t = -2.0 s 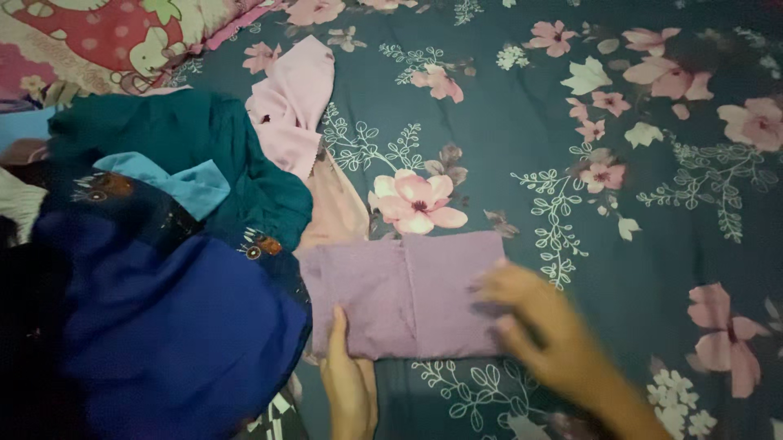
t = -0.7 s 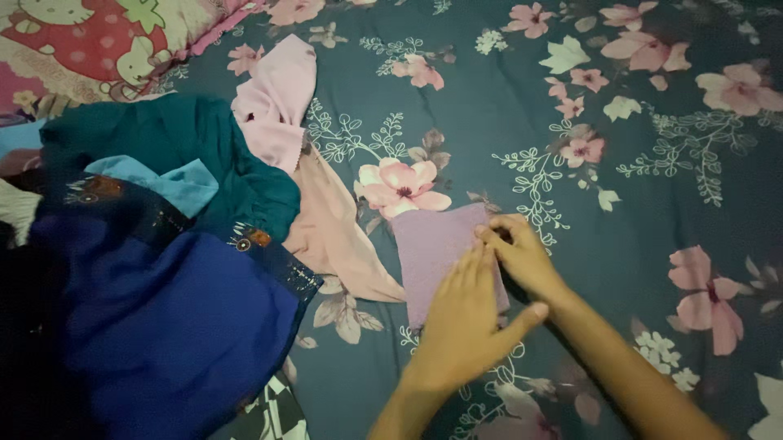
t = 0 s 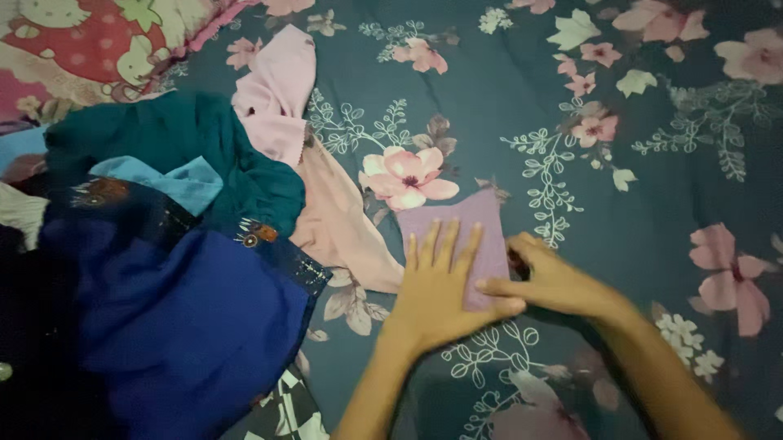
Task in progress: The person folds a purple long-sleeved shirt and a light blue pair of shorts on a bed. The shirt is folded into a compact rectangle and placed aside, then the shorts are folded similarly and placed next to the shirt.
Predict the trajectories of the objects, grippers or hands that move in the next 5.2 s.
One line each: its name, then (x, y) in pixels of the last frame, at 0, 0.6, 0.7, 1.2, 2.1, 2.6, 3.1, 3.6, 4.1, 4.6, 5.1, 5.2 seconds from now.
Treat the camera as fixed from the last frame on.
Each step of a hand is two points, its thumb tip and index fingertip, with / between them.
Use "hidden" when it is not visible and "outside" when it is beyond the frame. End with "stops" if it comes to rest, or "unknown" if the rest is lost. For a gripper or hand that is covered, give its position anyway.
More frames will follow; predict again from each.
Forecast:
purple long-sleeved shirt: (455, 251) (382, 298) (409, 303) (425, 312) (416, 315) (410, 312) (420, 296) (413, 306) (455, 290) (608, 130) (615, 138) (619, 143)
left hand: (507, 303)/(471, 225) (366, 296)/(385, 288) (369, 303)/(386, 292) (387, 293)/(356, 263) (426, 322)/(358, 289) (407, 353)/(340, 321) (389, 330)/(359, 296) (388, 333)/(377, 287) (443, 322)/(409, 252) (600, 158)/(559, 108) (609, 180)/(577, 118) (617, 176)/(579, 116)
right hand: (484, 283)/(494, 261) (412, 346)/(403, 292) (452, 288)/(442, 261) (441, 286)/(442, 271) (436, 325)/(472, 283) (449, 326)/(460, 327) (442, 317)/(464, 321) (428, 296)/(437, 259) (469, 326)/(469, 268) (628, 158)/(639, 103) (637, 166)/(647, 115) (638, 166)/(644, 120)

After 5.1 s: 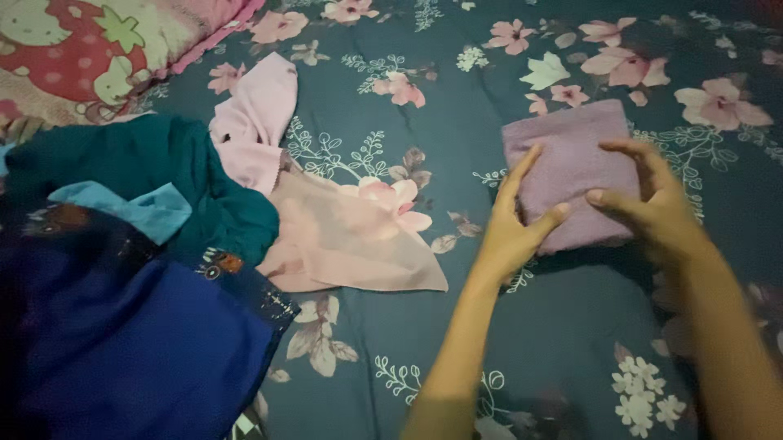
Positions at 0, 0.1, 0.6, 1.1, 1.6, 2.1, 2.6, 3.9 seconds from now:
purple long-sleeved shirt: (573, 176) (577, 181) (579, 203) (559, 210) stops
light blue shorts: (132, 208) (132, 208) (132, 208) (132, 208) (132, 208) (132, 208) (141, 200) (276, 290)
left hand: (565, 219)/(535, 157) (573, 216)/(538, 154) (527, 206)/(512, 185) (520, 299)/(510, 275) (157, 359)/(169, 331) (91, 372)/(136, 376) (71, 392)/(125, 416) (63, 385)/(123, 384)
right hand: (592, 206)/(602, 156) (594, 205)/(600, 160) (543, 217)/(543, 178) (476, 228)/(480, 187) (254, 278)/(287, 284) (115, 271)/(170, 271) (133, 153)/(173, 205) (388, 268)/(404, 291)

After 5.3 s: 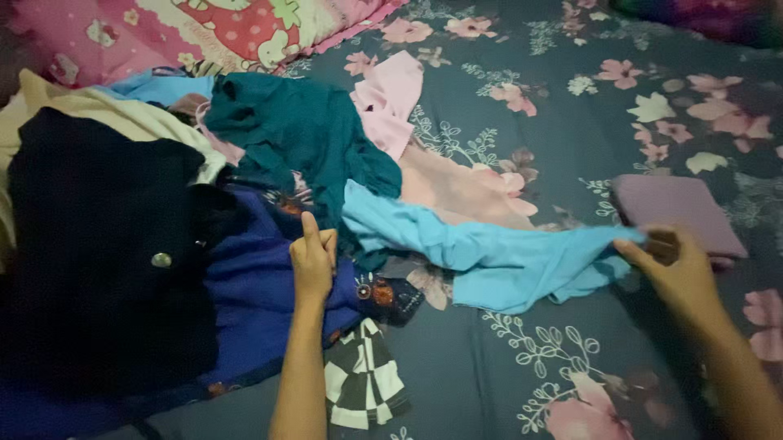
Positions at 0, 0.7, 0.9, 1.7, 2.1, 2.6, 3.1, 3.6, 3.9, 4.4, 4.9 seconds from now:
light blue shorts: (489, 254) (488, 254) (490, 252) (461, 224) (471, 222) (470, 231) (459, 228) (466, 228) (459, 227) (473, 242) (469, 243)
left hand: (307, 212)/(326, 259) (475, 309)/(474, 295) (487, 291)/(486, 288) (439, 269)/(436, 223) (435, 237)/(435, 220) (453, 253)/(437, 242) (465, 283)/(459, 257) (467, 277)/(453, 284) (481, 255)/(466, 245) (433, 251)/(424, 249) (460, 246)/(460, 229)
right hand: (624, 240)/(640, 229) (540, 280)/(540, 260) (543, 279)/(542, 271) (544, 269)/(548, 274) (545, 264)/(554, 277) (529, 274)/(538, 274) (508, 260)/(510, 254) (483, 279)/(484, 254) (497, 250)/(496, 259) (554, 215)/(526, 222) (512, 244)/(505, 241)

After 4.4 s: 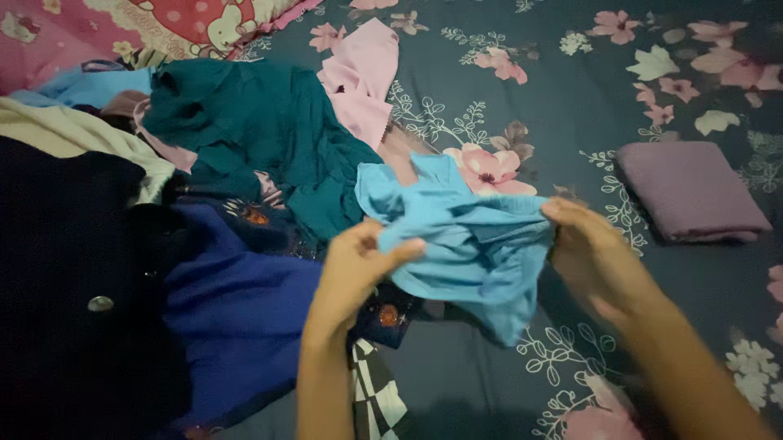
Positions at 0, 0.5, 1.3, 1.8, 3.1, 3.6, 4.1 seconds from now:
left hand: (419, 252)/(409, 249) (448, 247)/(447, 226) (452, 238)/(466, 221) (478, 251)/(477, 229) (489, 258)/(495, 234) (524, 285)/(515, 263) (500, 273)/(482, 266)
right hand: (552, 203)/(521, 212) (506, 240)/(498, 235) (517, 231)/(517, 218) (522, 234)/(527, 217) (522, 236)/(542, 213) (531, 272)/(540, 247) (562, 262)/(563, 246)

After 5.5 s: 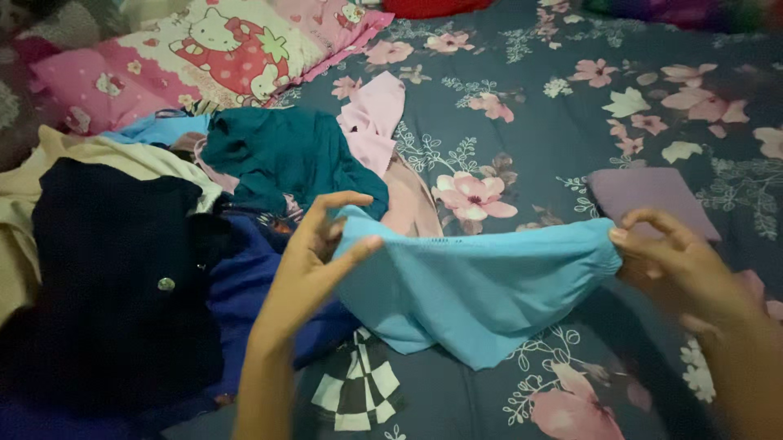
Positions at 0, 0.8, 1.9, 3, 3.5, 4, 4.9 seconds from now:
light blue shorts: (467, 284) (465, 163) (462, 310) (469, 327) (480, 328) (473, 315) (468, 318)
left hand: (379, 250)/(372, 213) (351, 207)/(356, 168) (395, 317)/(373, 302) (410, 281)/(397, 282) (417, 248)/(388, 256) (397, 215)/(390, 218) (560, 292)/(565, 276)
right hand: (618, 237)/(618, 230) (617, 204)/(615, 197) (542, 329)/(555, 297) (565, 303)/(567, 316) (565, 307)/(575, 313) (572, 309)/(570, 303) (593, 323)/(581, 319)

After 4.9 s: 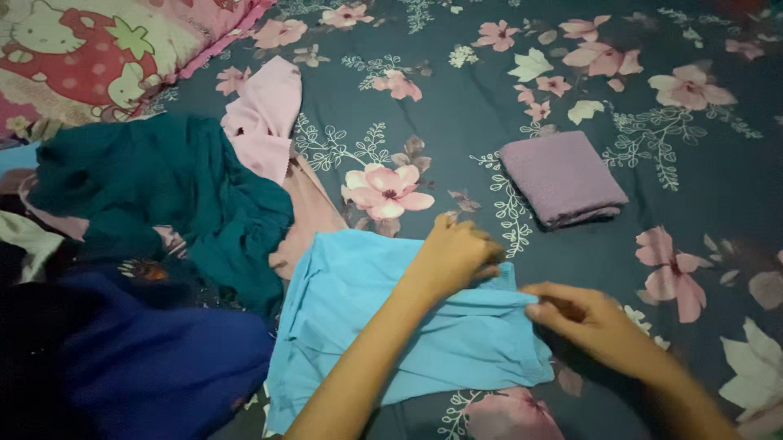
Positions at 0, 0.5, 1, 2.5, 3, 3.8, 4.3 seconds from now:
light blue shorts: (404, 324) (410, 287) (392, 267) (374, 251) (393, 316) (388, 292) (391, 292)
left hand: (496, 279)/(499, 261) (394, 193)/(397, 174) (200, 195)/(197, 183) (295, 335)/(304, 308) (295, 396)/(288, 377) (197, 257)/(191, 234) (376, 221)/(358, 215)
right hand: (530, 311)/(519, 305) (581, 272)/(577, 249) (602, 164)/(616, 130) (515, 293)/(502, 272) (508, 322)/(513, 311) (481, 162)/(491, 163) (450, 267)/(448, 248)

